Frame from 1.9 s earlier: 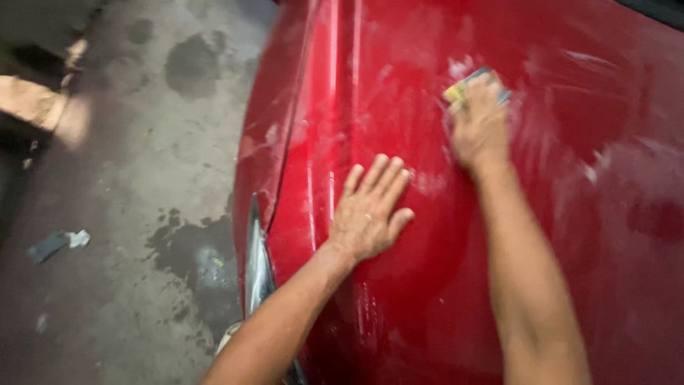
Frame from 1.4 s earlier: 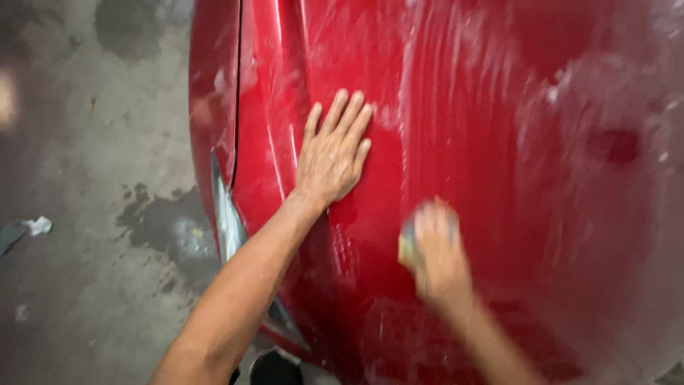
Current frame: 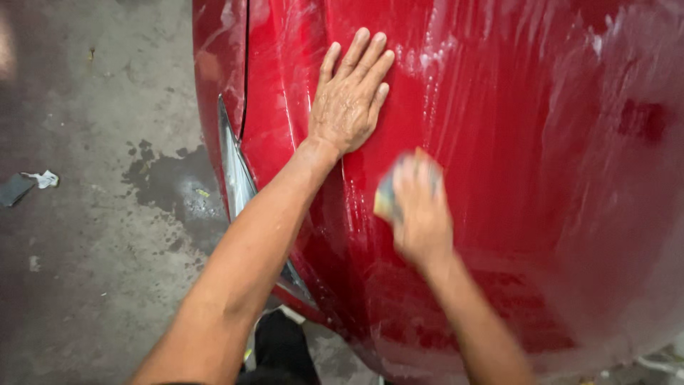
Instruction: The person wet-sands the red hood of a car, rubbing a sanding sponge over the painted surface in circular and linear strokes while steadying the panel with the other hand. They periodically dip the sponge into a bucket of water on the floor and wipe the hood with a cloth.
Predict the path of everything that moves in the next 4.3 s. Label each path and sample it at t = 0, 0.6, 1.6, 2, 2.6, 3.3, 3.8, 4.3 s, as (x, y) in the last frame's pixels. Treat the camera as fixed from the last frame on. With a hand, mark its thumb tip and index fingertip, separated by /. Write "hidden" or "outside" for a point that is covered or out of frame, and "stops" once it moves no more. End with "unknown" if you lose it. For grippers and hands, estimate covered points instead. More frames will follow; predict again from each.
yellow sanding sponge wrapped in grey sandpaper: (407, 187) (433, 188) (457, 147) (473, 120) (489, 281) (557, 287) (534, 343) (590, 233)
right hand: (401, 211)/(403, 176) (408, 210)/(433, 169) (435, 171)/(459, 132) (453, 143)/(474, 104) (466, 285)/(500, 263) (532, 283)/(566, 275) (516, 330)/(548, 319) (565, 243)/(596, 220)

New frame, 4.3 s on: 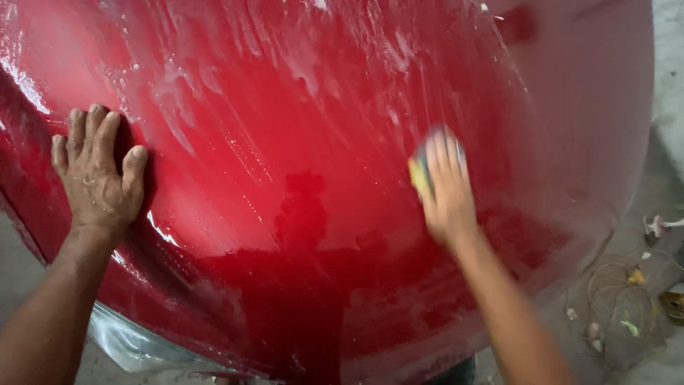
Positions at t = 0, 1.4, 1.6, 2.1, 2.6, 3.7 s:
yellow sanding sponge wrapped in grey sandpaper: (435, 161) (398, 152) (408, 159) (392, 163) (331, 14) (404, 249)
left hand: (142, 150)/(113, 117) (152, 148)/(116, 112) (154, 148)/(115, 112) (153, 144)/(116, 109) (151, 144)/(112, 109) (159, 150)/(122, 116)
right hand: (421, 182)/(433, 148) (390, 171)/(390, 133) (395, 174)/(397, 139) (384, 175)/(386, 144) (329, 49)/(331, 22) (390, 272)/(395, 232)

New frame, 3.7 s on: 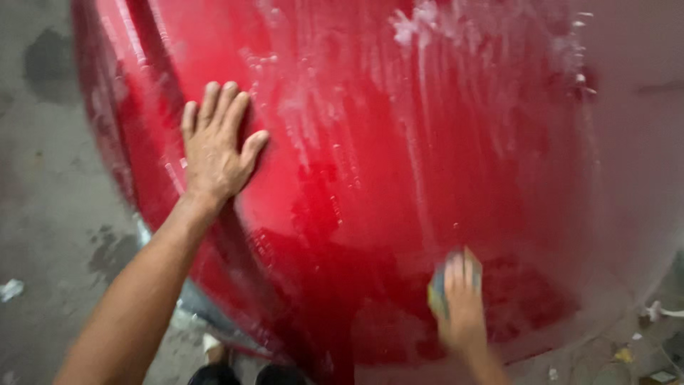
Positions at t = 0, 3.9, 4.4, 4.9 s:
yellow sanding sponge wrapped in grey sandpaper: (453, 280) (394, 366) (399, 372) (477, 355)
left hand: (266, 135)/(242, 95) (233, 113)/(223, 109) (222, 107)/(217, 110) (225, 107)/(208, 94)
right hand: (433, 297)/(448, 262) (381, 361)/(409, 368) (386, 359)/(425, 370) (455, 349)/(488, 347)

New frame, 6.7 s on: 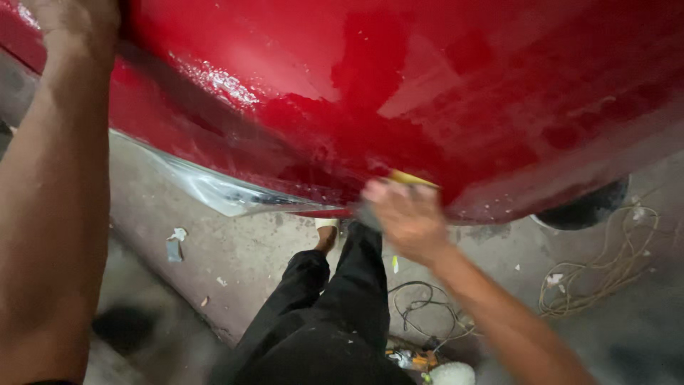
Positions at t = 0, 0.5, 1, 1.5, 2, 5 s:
yellow sanding sponge wrapped in grey sandpaper: (395, 199) (408, 179) (415, 141) (490, 118) (558, 132) outside
right hand: (381, 211)/(369, 187) (396, 196)/(391, 166) (385, 158)/(399, 117) (450, 136)/(487, 93) (507, 135)/(570, 89) (623, 84)/outside

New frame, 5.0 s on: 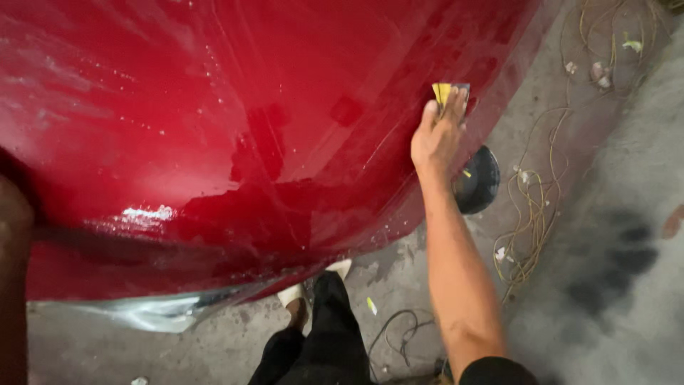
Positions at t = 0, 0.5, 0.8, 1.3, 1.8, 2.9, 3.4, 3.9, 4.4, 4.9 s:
yellow sanding sponge wrapped in grey sandpaper: (450, 98) (453, 97) (360, 195) (461, 44) (464, 172) (445, 168) (435, 166) (509, 27) (455, 90) outside
right hand: (419, 119)/(452, 98) (422, 117)/(454, 94) (350, 205)/(375, 170) (451, 63)/(455, 68) (461, 135)/(460, 144) unknown

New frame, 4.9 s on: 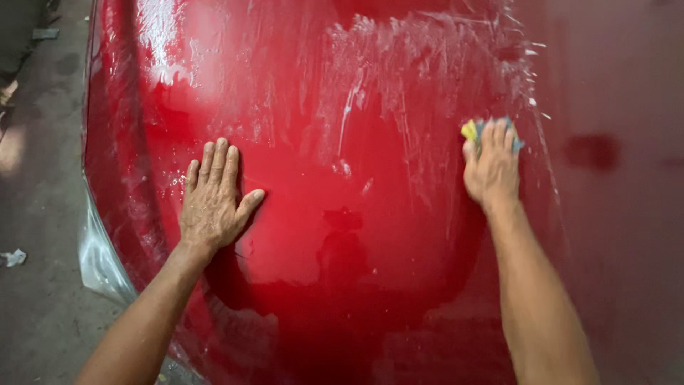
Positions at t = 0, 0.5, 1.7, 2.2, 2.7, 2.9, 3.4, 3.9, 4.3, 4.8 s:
yellow sanding sponge wrapped in grey sandpaper: (491, 136) (466, 336) (502, 219) outside (441, 245) (442, 325) (430, 243) (433, 116) (424, 242) (429, 349)
left hand: (260, 189)/(227, 145) (244, 172)/(212, 122) unknown
right hand: (467, 144)/(492, 121) (445, 350)/(463, 322) (489, 241)/(501, 215) (433, 384)/(452, 350) (425, 267)/(438, 231) (427, 333)/(437, 298) (414, 257)/(429, 219) (419, 142)/(431, 113) (421, 265)/(421, 234) (409, 336)/(430, 305)

